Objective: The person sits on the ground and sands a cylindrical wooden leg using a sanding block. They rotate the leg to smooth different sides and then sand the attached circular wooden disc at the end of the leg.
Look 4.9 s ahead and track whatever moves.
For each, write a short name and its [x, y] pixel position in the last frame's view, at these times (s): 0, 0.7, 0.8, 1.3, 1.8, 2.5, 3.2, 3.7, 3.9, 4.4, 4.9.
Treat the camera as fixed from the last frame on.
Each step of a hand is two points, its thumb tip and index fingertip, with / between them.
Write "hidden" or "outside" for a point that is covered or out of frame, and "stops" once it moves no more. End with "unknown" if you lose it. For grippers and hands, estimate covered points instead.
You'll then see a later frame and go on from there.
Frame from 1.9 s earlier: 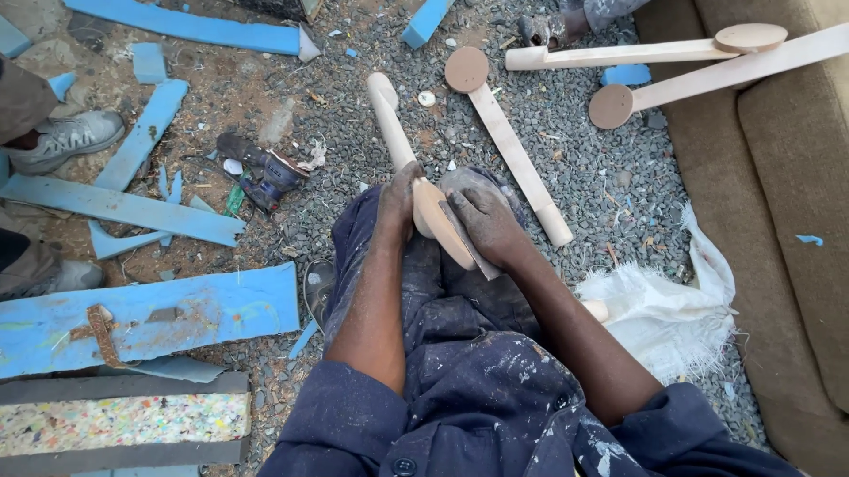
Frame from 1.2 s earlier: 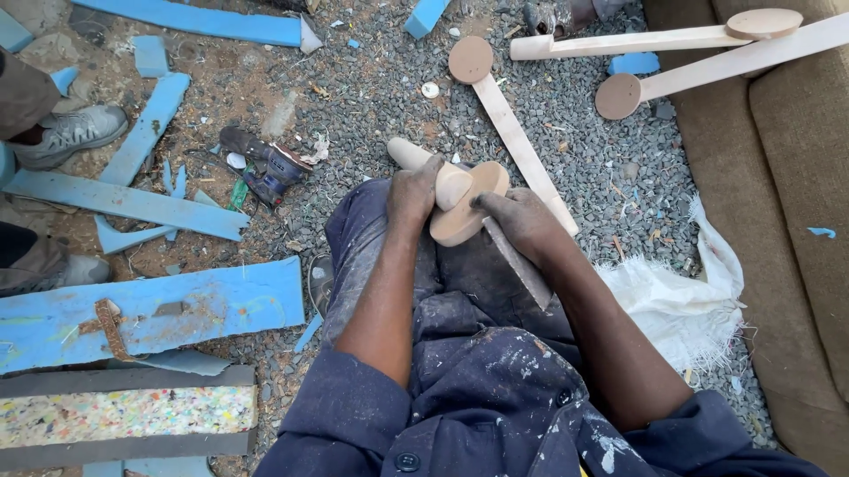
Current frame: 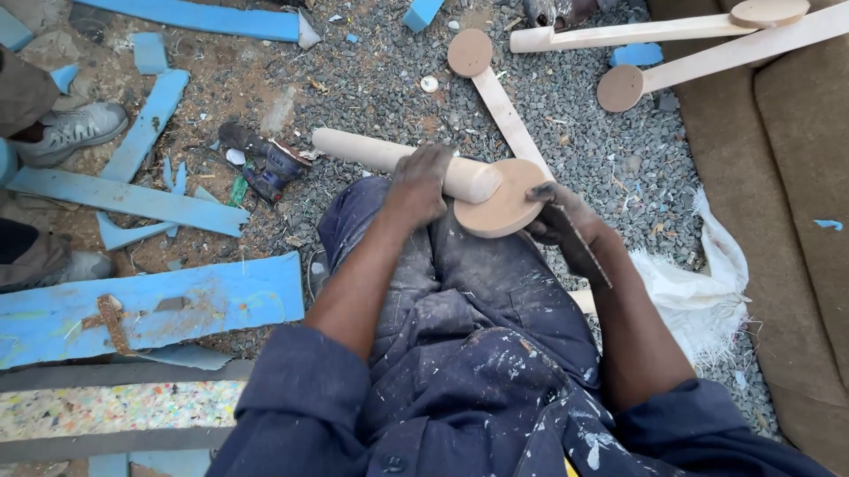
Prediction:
wooden leg with round disc: [424, 167] [384, 236] [398, 246] [422, 262] [428, 259] [431, 249] [424, 255] [423, 263] [423, 264] [422, 265] [414, 267]
dark folded sandpaper block: [578, 241] [605, 210] [592, 194] [546, 177] [555, 179] [539, 168] [539, 185] [544, 199] [548, 196] [530, 205] [561, 183]
left hand: [434, 194]/[450, 152] [444, 220]/[454, 201] [459, 232]/[455, 202] [497, 211]/[464, 185] [495, 200]/[459, 173] [492, 201]/[461, 173] [494, 201]/[463, 177] [494, 209]/[463, 176] [493, 208]/[461, 175] [490, 207]/[460, 181] [489, 207]/[462, 187]
right hand: [536, 193]/[529, 215] [580, 178]/[564, 166] [559, 151]/[559, 153] [557, 124]/[551, 141] [582, 114]/[583, 126] [530, 140]/[559, 118] [539, 152]/[560, 151] [544, 171]/[568, 154] [520, 194]/[565, 157] [501, 187]/[554, 168] [536, 153]/[593, 146]

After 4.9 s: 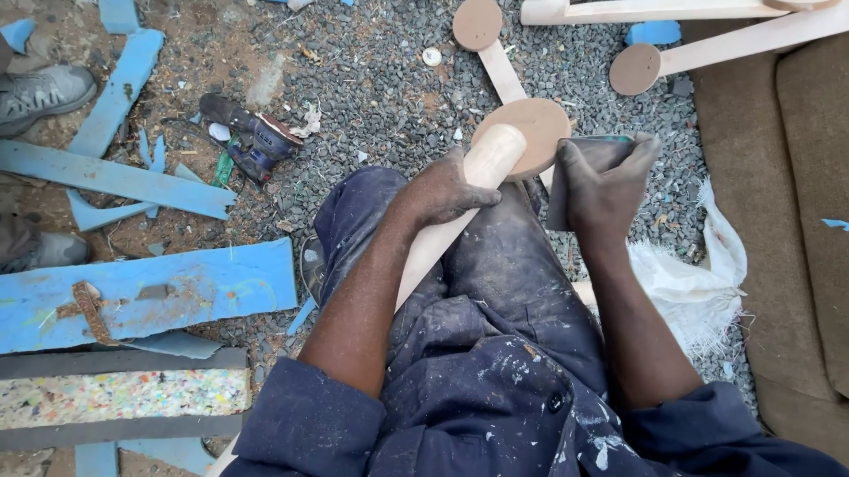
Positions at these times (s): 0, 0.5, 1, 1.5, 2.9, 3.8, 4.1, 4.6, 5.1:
dark folded sandpaper block: [586, 175] [559, 197] [546, 190] [566, 175] [575, 147] [540, 169] [584, 111] [566, 114] [552, 132]
left hand: [503, 198]/[471, 172] [502, 201]/[469, 169] [502, 200]/[470, 170] [503, 191]/[477, 173] [490, 181]/[480, 172] [486, 177]/[478, 169] [489, 188]/[480, 167] [504, 197]/[481, 181] [504, 194]/[484, 182]
right hand: [560, 140]/[626, 134] [529, 175]/[582, 156] [509, 188]/[563, 154] [527, 165]/[591, 134] [535, 130]/[603, 102] [504, 164]/[563, 128] [575, 74]/[596, 77] [561, 72]/[584, 84] [548, 104]/[590, 78]

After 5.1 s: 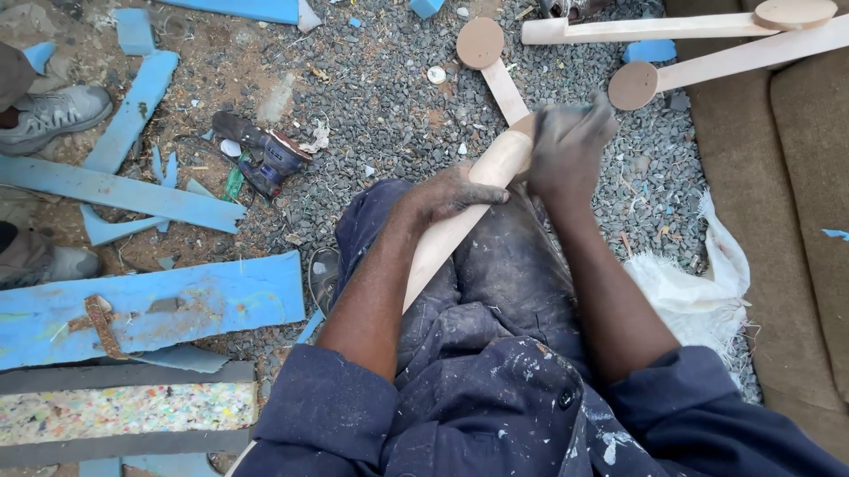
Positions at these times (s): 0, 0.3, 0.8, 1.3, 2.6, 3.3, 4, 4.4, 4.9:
wooden leg with round disc: [427, 258] [428, 253] [432, 254] [433, 251] [428, 253] [424, 255] [410, 244] [412, 248] [398, 260]
dark folded sandpaper block: [557, 140] [589, 121] [585, 156] [594, 166] [555, 184] [554, 165] [614, 175] [599, 183] [586, 156]
left hand: [512, 200]/[492, 189] [501, 203]/[492, 171] [511, 208]/[492, 178] [514, 204]/[495, 172] [507, 199]/[494, 179] [504, 205]/[496, 182] [480, 190]/[485, 181] [499, 195]/[500, 204] [511, 176]/[489, 160]
right hand: [553, 114]/[593, 90] [574, 91]/[578, 101] [559, 135]/[618, 106] [560, 148]/[620, 126] [519, 180]/[571, 153] [537, 183]/[544, 134] [611, 171]/[621, 151] [587, 169]/[609, 151] [575, 137]/[622, 90]

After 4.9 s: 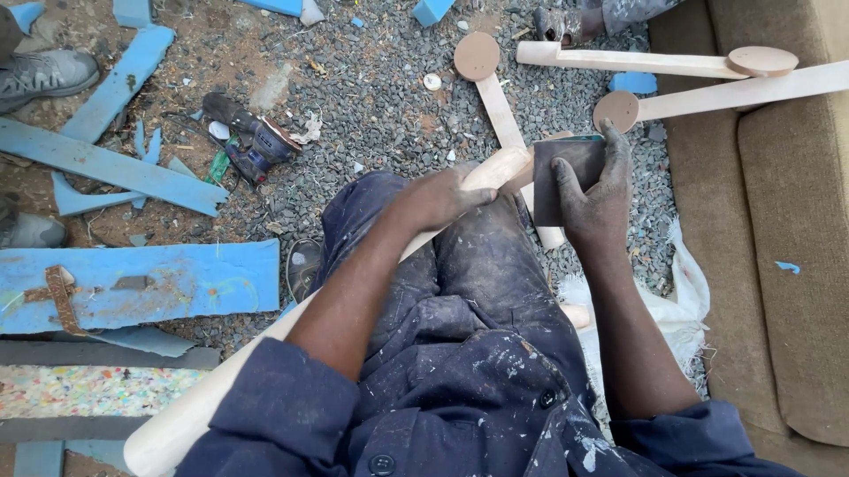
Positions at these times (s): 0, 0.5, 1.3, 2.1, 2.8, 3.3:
wooden leg with round disc: [378, 265] [353, 276] [351, 274] stops
dark folded sandpaper block: [566, 179] [561, 192] [577, 189] [526, 203] [549, 176] [532, 189]
left hand: [495, 192]/[475, 176] [488, 183]/[474, 177] [490, 185]/[470, 198] [484, 184]/[470, 193] stops
right hand: [557, 160]/[603, 121] [527, 171]/[585, 161] [552, 168]/[574, 171] [492, 190]/[527, 182] [525, 153]/[561, 151] [502, 175]/[536, 167]

